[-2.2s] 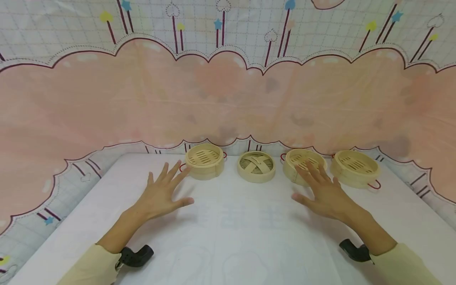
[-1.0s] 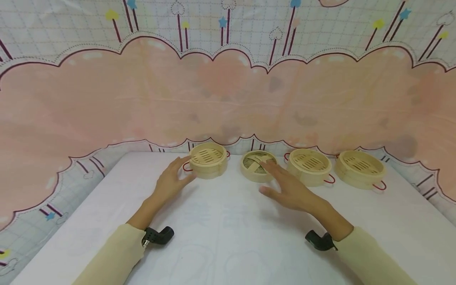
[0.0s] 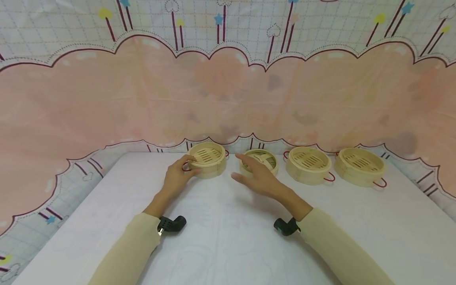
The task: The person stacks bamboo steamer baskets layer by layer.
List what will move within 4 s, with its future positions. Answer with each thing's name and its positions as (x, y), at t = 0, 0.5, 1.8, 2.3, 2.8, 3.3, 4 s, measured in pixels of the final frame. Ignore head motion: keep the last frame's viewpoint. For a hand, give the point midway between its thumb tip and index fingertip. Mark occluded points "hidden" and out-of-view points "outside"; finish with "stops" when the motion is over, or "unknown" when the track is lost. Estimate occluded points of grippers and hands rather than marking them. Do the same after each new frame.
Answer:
bamboo steamer basket with red handles: (207, 159) (207, 160) (211, 163) (213, 168) (215, 175) (220, 181) (232, 189)
left hand: (193, 166) (192, 165) (192, 167) (192, 172) (194, 177) (198, 184) (208, 193)
right hand: (229, 164) (223, 160) (217, 159) (222, 165) (226, 173) (231, 179) (244, 189)

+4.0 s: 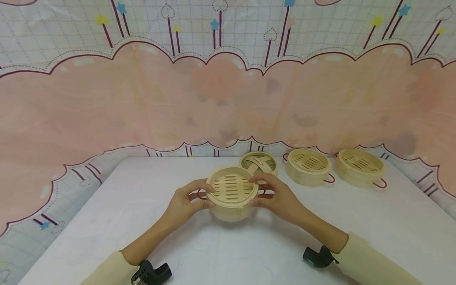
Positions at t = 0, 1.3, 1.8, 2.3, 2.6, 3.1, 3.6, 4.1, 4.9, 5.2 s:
bamboo steamer basket with red handles: (232, 193) (244, 207) stops
left hand: (208, 197) (221, 210) (221, 211) (221, 212) (221, 211) (219, 205) stops
right hand: (244, 192) (257, 210) (257, 210) (257, 211) (257, 211) (261, 196) (292, 170) (312, 160) (310, 173) (310, 173)

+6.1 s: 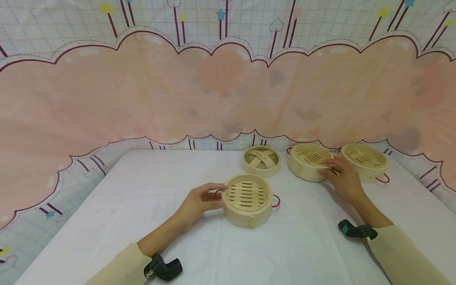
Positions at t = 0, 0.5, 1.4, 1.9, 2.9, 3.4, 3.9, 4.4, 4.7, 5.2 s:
bamboo steamer basket with red handles: (311, 162) (307, 160) (301, 151) (291, 154) (271, 166) (264, 171) (259, 176) (255, 177) (253, 179) (251, 181)
right hand: (315, 167) (312, 166) (309, 158) (300, 161) (282, 171) (276, 177) (273, 181) (268, 184) (266, 185) (263, 187)

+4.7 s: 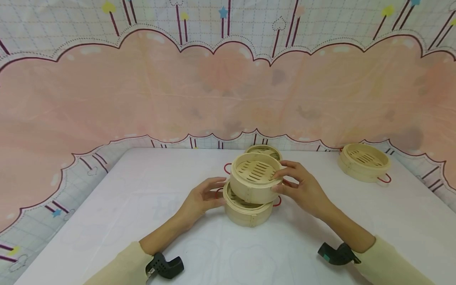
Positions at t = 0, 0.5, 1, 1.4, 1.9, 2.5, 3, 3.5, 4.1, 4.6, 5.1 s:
bamboo steamer basket with red handles: (256, 177) (254, 180) (252, 182) stops
right hand: (269, 183) (266, 186) (265, 188) (264, 189) (263, 189) (263, 190) (263, 190) (263, 194) (264, 192) (267, 184) (268, 183)

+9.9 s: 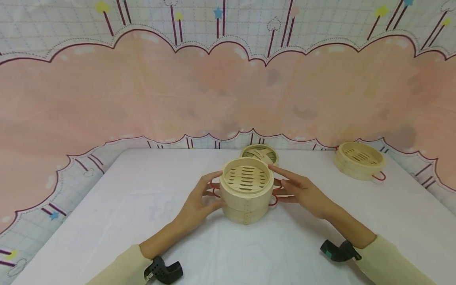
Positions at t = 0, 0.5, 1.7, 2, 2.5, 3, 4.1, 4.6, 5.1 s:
right hand: (269, 175) (269, 175) (298, 156) (328, 145) (354, 145) unknown

